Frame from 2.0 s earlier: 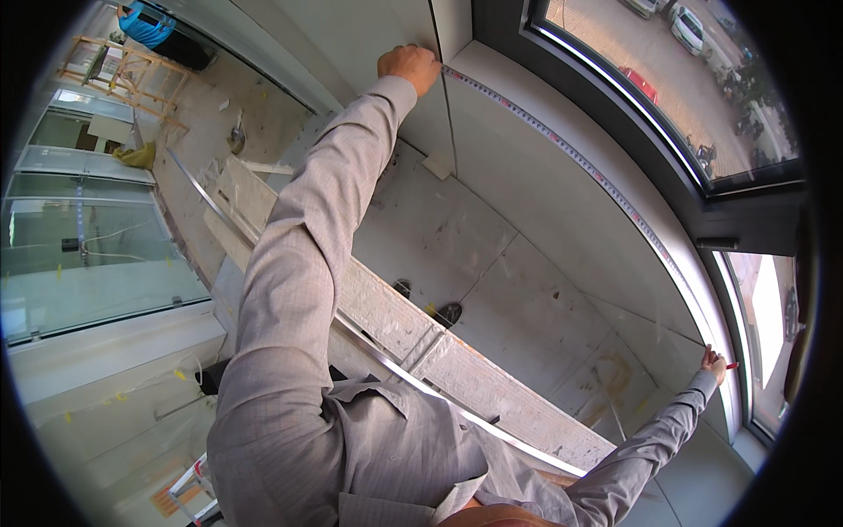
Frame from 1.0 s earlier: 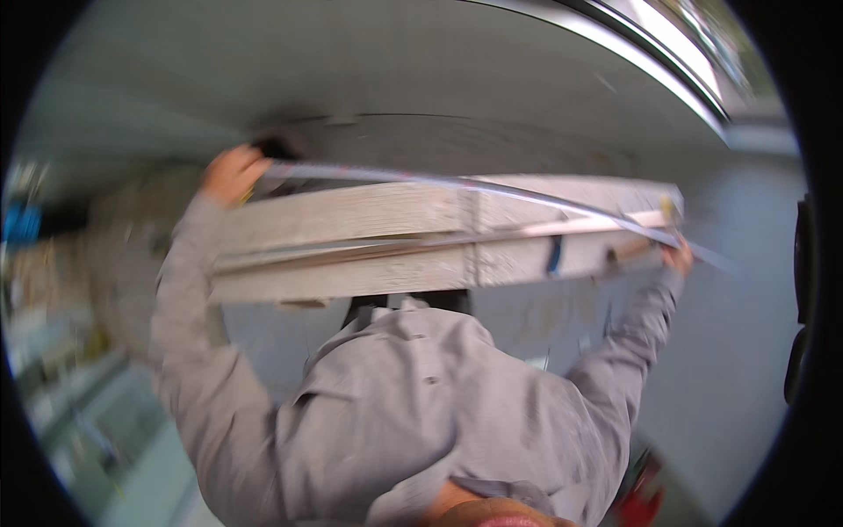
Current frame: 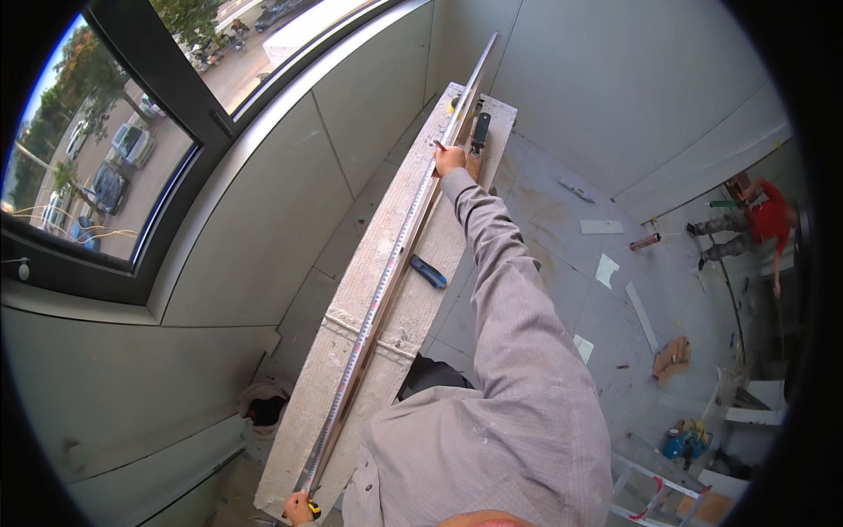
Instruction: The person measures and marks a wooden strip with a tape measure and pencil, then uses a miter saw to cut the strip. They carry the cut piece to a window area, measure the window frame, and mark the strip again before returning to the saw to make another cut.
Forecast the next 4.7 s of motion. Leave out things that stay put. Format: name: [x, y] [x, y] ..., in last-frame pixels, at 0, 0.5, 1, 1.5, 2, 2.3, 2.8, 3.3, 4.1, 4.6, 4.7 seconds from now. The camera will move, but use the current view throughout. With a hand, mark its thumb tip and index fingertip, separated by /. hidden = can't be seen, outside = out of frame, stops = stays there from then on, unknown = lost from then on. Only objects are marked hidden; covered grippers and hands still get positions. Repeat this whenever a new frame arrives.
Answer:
yellow and black tape measure: [312, 507] [309, 492] [300, 486] [306, 485] [306, 483] [306, 476] [328, 467] [339, 469] [335, 481] [317, 480] [316, 482]
red carpenter pencil: [439, 145] [447, 142] [452, 147] [451, 149] [453, 152] [460, 141] [471, 126] [472, 119] [383, 382] [397, 355] [392, 364]
left hand: [303, 487]/[305, 493] [301, 478]/[304, 483] [294, 476]/[297, 483] [304, 474]/[307, 479] [302, 472]/[305, 476] [308, 464]/[308, 468] [322, 453]/[323, 458] [330, 455]/[329, 458] [318, 447]/[321, 447] [318, 462]/[321, 462] [317, 462]/[321, 462]
right hand: [435, 149]/[437, 152] [440, 147]/[445, 152] [443, 154]/[445, 155] [448, 155]/[452, 157] [450, 157]/[452, 159] [455, 148]/[461, 153] [464, 132]/[470, 137] [471, 128]/[477, 132] [354, 366]/[356, 361] [372, 357]/[374, 352] [367, 366]/[369, 359]

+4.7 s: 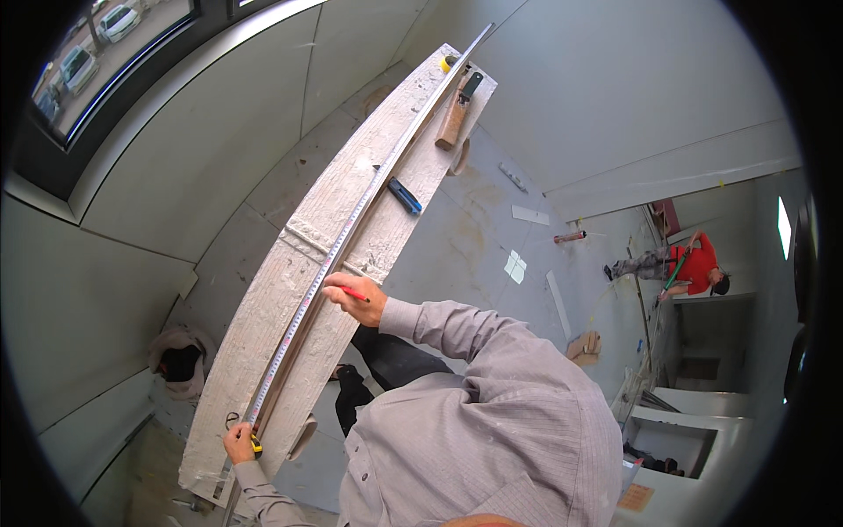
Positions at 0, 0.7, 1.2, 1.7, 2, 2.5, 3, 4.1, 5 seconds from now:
yellow and black tape measure: [256, 448] [254, 443] [249, 440] [251, 421] [263, 413] stops
red carpenter pencil: [353, 292] [347, 279] [372, 225] [337, 304] [294, 380] [292, 384] [291, 388] [294, 399] [294, 396]
left hand: [247, 425]/[250, 425] [241, 423]/[244, 426] [238, 423]/[240, 425] [249, 404]/[250, 407] [255, 396]/[255, 398] [259, 399]/[259, 404] [258, 402]/[258, 401] stops
right hand: [326, 292]/[324, 286] [326, 276]/[325, 267] [354, 216]/[352, 213] [303, 313]/[299, 305] [279, 392]/[276, 387] [278, 397]/[275, 392] [277, 400]/[274, 397] stops

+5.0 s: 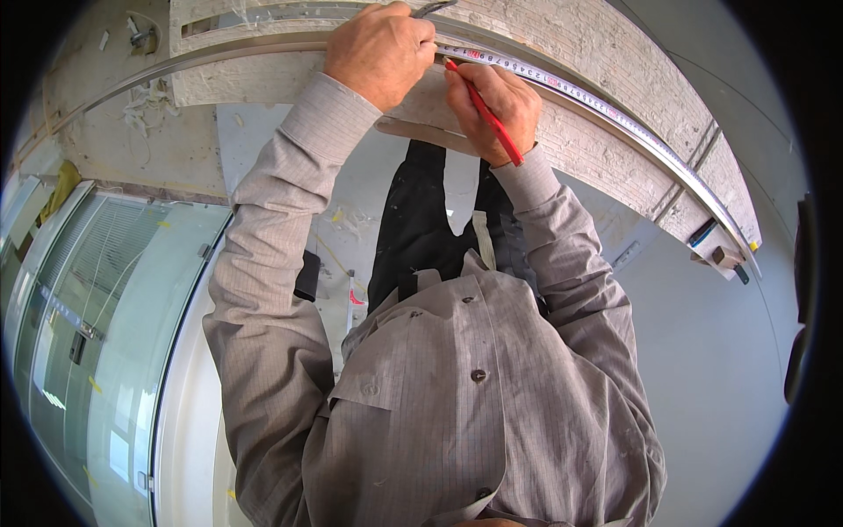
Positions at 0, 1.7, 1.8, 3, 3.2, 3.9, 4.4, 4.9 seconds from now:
yellow and black tape measure: [421, 49] [420, 49] [420, 49] [428, 39] [469, 147] [497, 151] stops
red carpenter pencil: [486, 113] [482, 114] [482, 113] [599, 153] [588, 62] [520, 44] [517, 49] [514, 50]
left hand: [433, 48]/[422, 42] [430, 49]/[419, 44] [430, 49]/[420, 44] [442, 50]/[429, 44] [471, 148]/[475, 125] [497, 150]/[460, 73] stops
right hand: [449, 75]/[459, 73] [449, 80]/[457, 74] [449, 79]/[457, 74] [542, 90]/[534, 84] [515, 46]/[504, 43] [472, 64]/[456, 50] stops

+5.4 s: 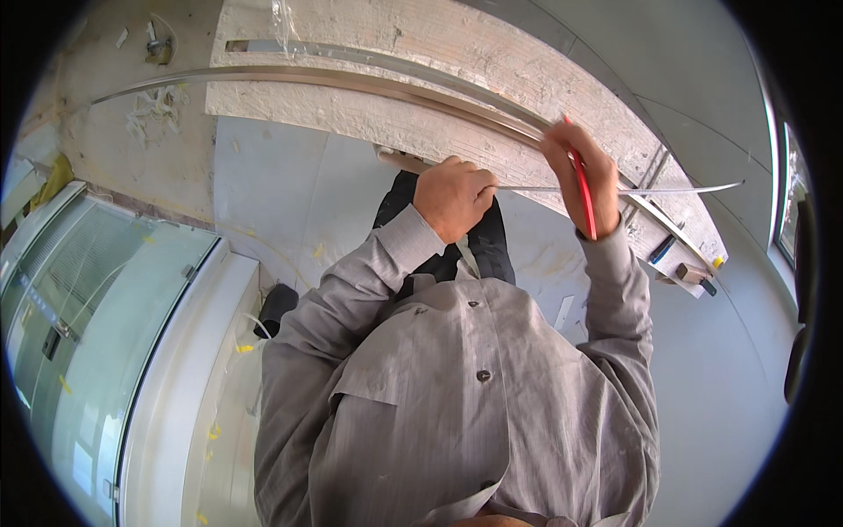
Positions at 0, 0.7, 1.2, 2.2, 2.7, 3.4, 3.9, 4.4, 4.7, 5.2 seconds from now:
yellow and black tape measure: [482, 188] [364, 240] [381, 225] [403, 161] [346, 262] [245, 223] [305, 277] [396, 384] [441, 432] [481, 463]
red carpenter pencil: [580, 182] [568, 297] [563, 147] [614, 220] [546, 317] [437, 366] [446, 360] [475, 398] [495, 418] [508, 441]
long thin brown trim strip: [454, 109] [454, 109] [463, 88] [491, 112] [519, 197] [487, 218] [467, 285] [466, 356] [479, 395] [502, 431]
left hand: [486, 186]/[489, 176] [385, 253]/[387, 222] [394, 240]/[394, 203] [401, 114]/[411, 106] [354, 230]/[367, 220] [242, 229]/[254, 233] [331, 275]/[333, 269] [423, 385]/[427, 378] [461, 432]/[463, 431] [489, 462]/[488, 463]
right hand: [547, 146]/[552, 133] [568, 285]/[568, 273] [564, 140]/[566, 128] [619, 208]/[623, 196] [556, 310]/[569, 315] [448, 363]/[456, 364] [453, 361]/[456, 359] [484, 396]/[486, 401] [505, 417]/[506, 421] [517, 439]/[516, 446]

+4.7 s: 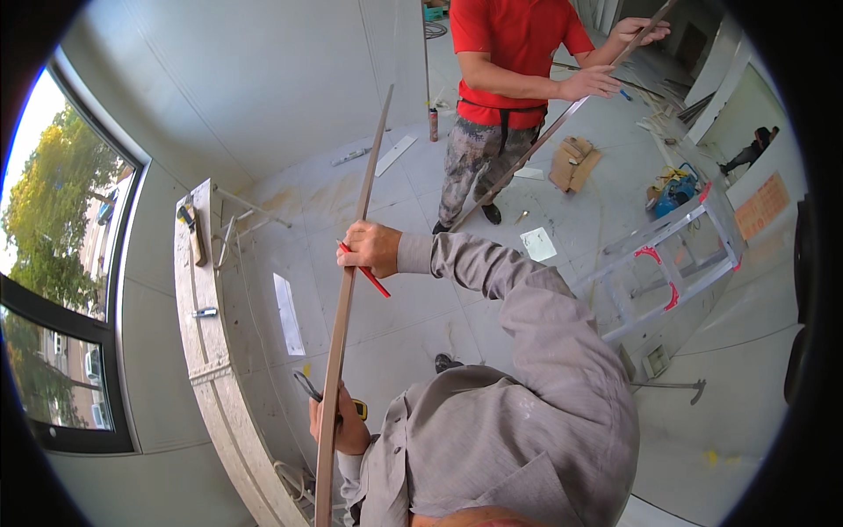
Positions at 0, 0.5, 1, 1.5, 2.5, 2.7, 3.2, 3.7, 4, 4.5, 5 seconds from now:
yellow and black tape measure: [358, 410] [340, 315] [328, 194] [355, 92] [372, 53] [399, 64] [430, 45] [482, 23] [472, 8] [522, 9] [558, 14]
red carpenter pencil: [365, 270] [382, 193] [391, 133] [410, 81] [421, 50] [449, 55] [469, 31] [503, 23] [521, 20] [556, 19] [581, 20]
long thin brown trim strip: [335, 362] [340, 273] [344, 193] [367, 104] [401, 38] [422, 51] [436, 39] [468, 41] [488, 35] [539, 25] [568, 23]
left hand: [339, 388]/[336, 386] [338, 292]/[337, 295] [342, 191]/[339, 191] [367, 94]/[366, 92] [371, 42]/[373, 46] [395, 54]/[396, 58] [424, 36]/[426, 41] [488, 22]/[488, 23] [484, 12]/[482, 10] [531, 18]/[533, 16] [560, 15]/[562, 15]
right hand: [353, 261]/[347, 263] [368, 185]/[368, 178] [386, 125]/[379, 116] [406, 77]/[405, 66] [425, 48]/[422, 47] [448, 54]/[445, 52] [466, 29]/[465, 29] [500, 22]/[499, 21] [519, 19]/[518, 18] [554, 18]/[553, 16] [579, 18]/[579, 17]

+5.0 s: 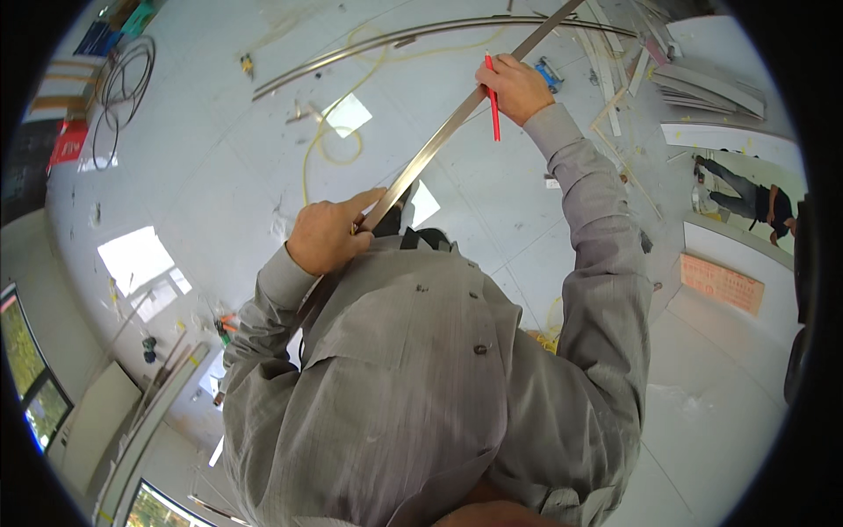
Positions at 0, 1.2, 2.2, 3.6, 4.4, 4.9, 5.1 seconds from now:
yellow and black tape measure: [353, 229] outside outside hidden hidden hidden hidden
red carpenter pencil: [493, 97] outside outside outside outside hidden hidden
long thin brown trim strip: [419, 163] outside outside outside outside hidden hidden
left hand: [363, 232]/[382, 190] outside outside unknown
right hand: [486, 85]/[486, 82] outside outside outside outside unknown

